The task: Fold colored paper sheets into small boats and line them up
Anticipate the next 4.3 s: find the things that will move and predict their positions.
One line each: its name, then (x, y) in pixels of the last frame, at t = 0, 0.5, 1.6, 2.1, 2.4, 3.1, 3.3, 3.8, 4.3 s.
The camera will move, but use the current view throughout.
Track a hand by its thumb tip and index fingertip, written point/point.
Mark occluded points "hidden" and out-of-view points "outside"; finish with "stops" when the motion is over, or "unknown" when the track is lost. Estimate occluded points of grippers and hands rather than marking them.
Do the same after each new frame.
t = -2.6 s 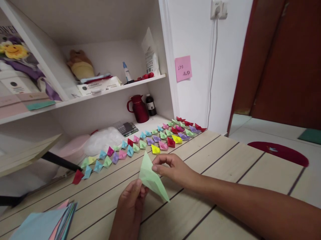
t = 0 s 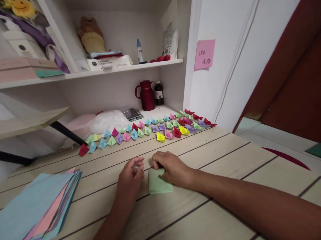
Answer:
light green folded paper: (159, 182) (161, 184) (161, 184) (161, 184) (162, 185) (161, 190) (162, 192) (164, 196) (165, 195)
left hand: (146, 166)/(144, 159) (151, 181)/(157, 176) (150, 178)/(155, 184) (149, 180)/(150, 187) (148, 184)/(149, 184) (152, 186)/(151, 169) (153, 187)/(152, 177) (156, 190)/(152, 182) (154, 189)/(151, 188)
right hand: (165, 173)/(158, 169) (166, 178)/(157, 177) (166, 180)/(167, 175) (161, 176)/(168, 174) (161, 177)/(161, 171) (161, 182)/(157, 174) (157, 187)/(153, 173) (158, 188)/(158, 183) (158, 189)/(159, 181)

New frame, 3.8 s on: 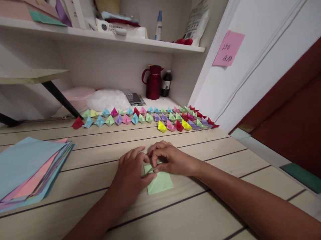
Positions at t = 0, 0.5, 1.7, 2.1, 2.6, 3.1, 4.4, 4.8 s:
light green folded paper: (159, 181) (160, 180) (151, 151) (147, 159) (148, 160) (145, 153) (147, 154) (141, 151)
left hand: (150, 174)/(148, 166) (149, 173)/(147, 172) (147, 153)/(142, 158) (137, 158)/(145, 158) (140, 166)/(144, 166) (139, 156)/(138, 161) (143, 157)/(148, 153) (141, 155)/(142, 152)
right hand: (154, 172)/(155, 168) (154, 173)/(155, 167) (150, 154)/(155, 152) (154, 155)/(152, 159) (154, 165)/(150, 162) (149, 153)/(152, 155) (151, 160)/(145, 152) (149, 151)/(147, 154)

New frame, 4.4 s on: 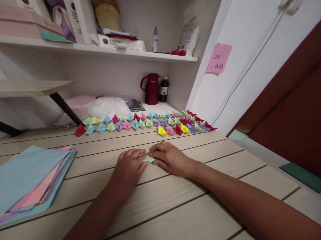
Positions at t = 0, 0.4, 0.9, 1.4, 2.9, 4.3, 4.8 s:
light green folded paper: (149, 159) (143, 156) (150, 146) (147, 149) (154, 157) (150, 165) (146, 168)
left hand: (145, 162)/(150, 158) (144, 160)/(145, 157) (147, 151)/(147, 144) (148, 151)/(147, 153) (150, 151)/(155, 156) (142, 156)/(141, 154) (132, 153)/(126, 147)
right hand: (154, 164)/(147, 157) (152, 156)/(149, 158) (153, 149)/(154, 157) (150, 157)/(151, 162) (160, 147)/(154, 146) (158, 163)/(153, 160) (159, 164)/(154, 161)

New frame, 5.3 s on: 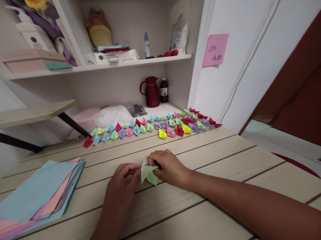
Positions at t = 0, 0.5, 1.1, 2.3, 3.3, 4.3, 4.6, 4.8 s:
light green folded paper: (148, 173) (150, 174) (154, 177) (151, 179) (153, 181) (154, 186) stops
left hand: (138, 172)/(140, 169) (149, 180)/(152, 171) (147, 172)/(141, 167) (140, 179)/(144, 179) (145, 187)/(152, 184) (143, 180)/(144, 185) (144, 183)/(144, 183) (144, 182)/(143, 181)
right hand: (158, 169)/(152, 167) (159, 170)/(152, 168) (154, 173)/(152, 170) (160, 173)/(149, 174) (158, 178)/(157, 179) (156, 177)/(160, 175) (157, 177)/(157, 172) (158, 179)/(150, 180)

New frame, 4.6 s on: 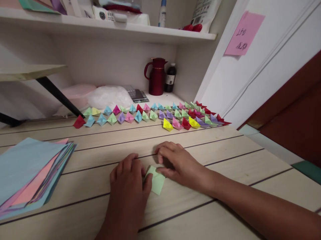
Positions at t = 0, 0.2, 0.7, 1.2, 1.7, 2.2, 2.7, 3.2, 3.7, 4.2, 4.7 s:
light green folded paper: (156, 180) (155, 182) (156, 177) (156, 179) (151, 169) (146, 158) (140, 158) (146, 165) (151, 157) (150, 164) (149, 165)
left hand: (144, 175)/(143, 175) (145, 174)/(143, 173) (142, 173)/(142, 169) (144, 175)/(143, 169) (143, 167)/(143, 169) (152, 165)/(147, 157) (147, 159)/(146, 156) (148, 165)/(149, 163) (142, 162)/(143, 157) (141, 169)/(146, 176) (140, 172)/(145, 176)
right hand: (160, 170)/(161, 165) (161, 172)/(153, 173) (153, 169)/(150, 163) (157, 173)/(158, 167) (150, 167)/(152, 165) (151, 160)/(159, 158) (150, 159)/(156, 165) (150, 168)/(156, 163) (156, 158)/(161, 160) (159, 160)/(150, 158) (157, 170)/(152, 167)

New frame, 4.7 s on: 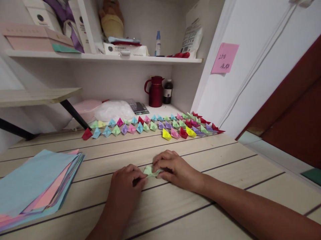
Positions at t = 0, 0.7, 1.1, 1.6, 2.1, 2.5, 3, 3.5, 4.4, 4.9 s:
light green folded paper: (151, 171) (150, 171) (150, 172) (149, 171) (151, 169) (148, 172) (149, 170) (148, 168) (143, 163) (141, 162)
left hand: (143, 179)/(148, 183) (145, 172)/(142, 176) (144, 173)/(140, 178) (142, 174)/(148, 174) (133, 191)/(149, 177) (124, 195)/(147, 178) (142, 171)/(144, 171) (143, 169)/(146, 170) (139, 165)/(140, 165) (137, 159)/(140, 162)
right hand: (158, 176)/(154, 173) (154, 170)/(157, 172) (154, 171)/(151, 169) (157, 174)/(147, 175) (162, 197)/(148, 173) (154, 192)/(145, 166) (152, 181)/(144, 165) (152, 172)/(145, 164) (145, 166)/(142, 161) (142, 159)/(142, 160)

